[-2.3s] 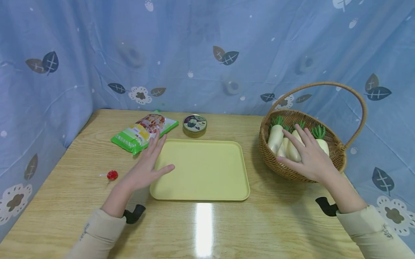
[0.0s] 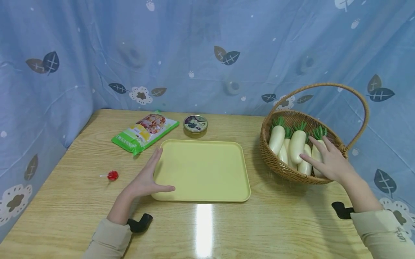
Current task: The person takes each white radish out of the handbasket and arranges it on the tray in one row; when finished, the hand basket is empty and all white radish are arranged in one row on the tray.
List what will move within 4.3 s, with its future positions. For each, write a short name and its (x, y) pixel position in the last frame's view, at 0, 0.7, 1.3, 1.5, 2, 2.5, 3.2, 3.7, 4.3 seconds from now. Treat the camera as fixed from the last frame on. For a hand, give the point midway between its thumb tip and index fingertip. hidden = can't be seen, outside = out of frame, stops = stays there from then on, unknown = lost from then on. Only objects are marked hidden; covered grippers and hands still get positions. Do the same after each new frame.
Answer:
white radish with green leaves: (317, 157) (317, 157) (318, 157) (318, 157) (317, 156) (318, 155) (314, 147) (313, 143) (295, 144)
left hand: (168, 168) (168, 175) stops
right hand: (310, 146) (313, 145) (315, 146) (314, 148) (315, 149) (315, 147) (316, 137) (317, 133) (304, 133)

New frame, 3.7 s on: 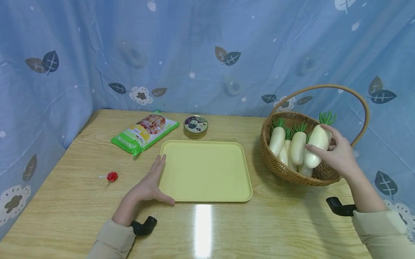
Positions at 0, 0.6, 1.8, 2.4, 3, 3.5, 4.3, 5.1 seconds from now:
white radish with green leaves: (317, 145) (305, 146) (272, 155) (252, 163) (232, 168) (220, 169) (203, 170) (189, 170)
right hand: (318, 134) (305, 134) (268, 144) (247, 153) (227, 160) (215, 161) (197, 162) (184, 163)

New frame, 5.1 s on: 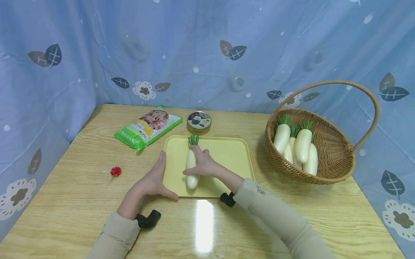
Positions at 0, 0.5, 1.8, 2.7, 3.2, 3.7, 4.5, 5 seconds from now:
white radish with green leaves: (192, 167) (183, 167) (174, 167) stops
right hand: (187, 160) (177, 160) (171, 159) (189, 153) (201, 152) (214, 148) (236, 143) (258, 136)

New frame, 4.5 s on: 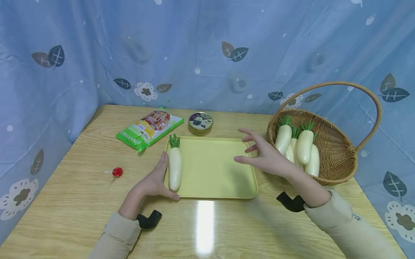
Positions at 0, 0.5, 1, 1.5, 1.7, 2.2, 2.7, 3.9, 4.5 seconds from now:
right hand: (238, 143) (260, 137) (276, 134) (289, 128) (292, 127) (292, 125) (287, 126) stops

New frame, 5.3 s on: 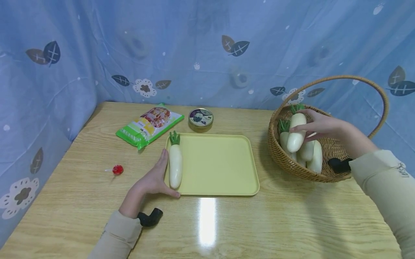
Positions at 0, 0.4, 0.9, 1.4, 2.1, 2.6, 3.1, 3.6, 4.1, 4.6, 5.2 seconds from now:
white radish with green leaves: (297, 132) (304, 131) (306, 138) (298, 149) (291, 157) (279, 158) (265, 162) (253, 166) (240, 166) (226, 166) (211, 164)
right hand: (298, 119) (305, 117) (308, 123) (301, 134) (292, 140) (279, 142) (265, 146) (252, 150) (238, 153) (224, 153) (209, 152)

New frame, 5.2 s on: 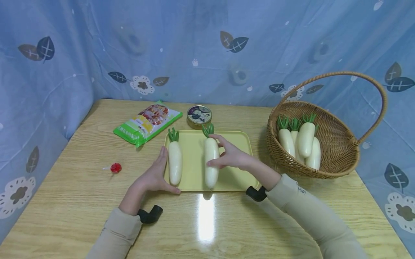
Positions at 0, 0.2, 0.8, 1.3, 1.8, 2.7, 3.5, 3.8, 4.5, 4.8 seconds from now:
white radish with green leaves: (211, 162) (208, 163) (199, 166) (192, 164) stops
right hand: (209, 149) (205, 150) (196, 155) (188, 153) (186, 154) (186, 153) (193, 151) (201, 149) (231, 141) (245, 137)

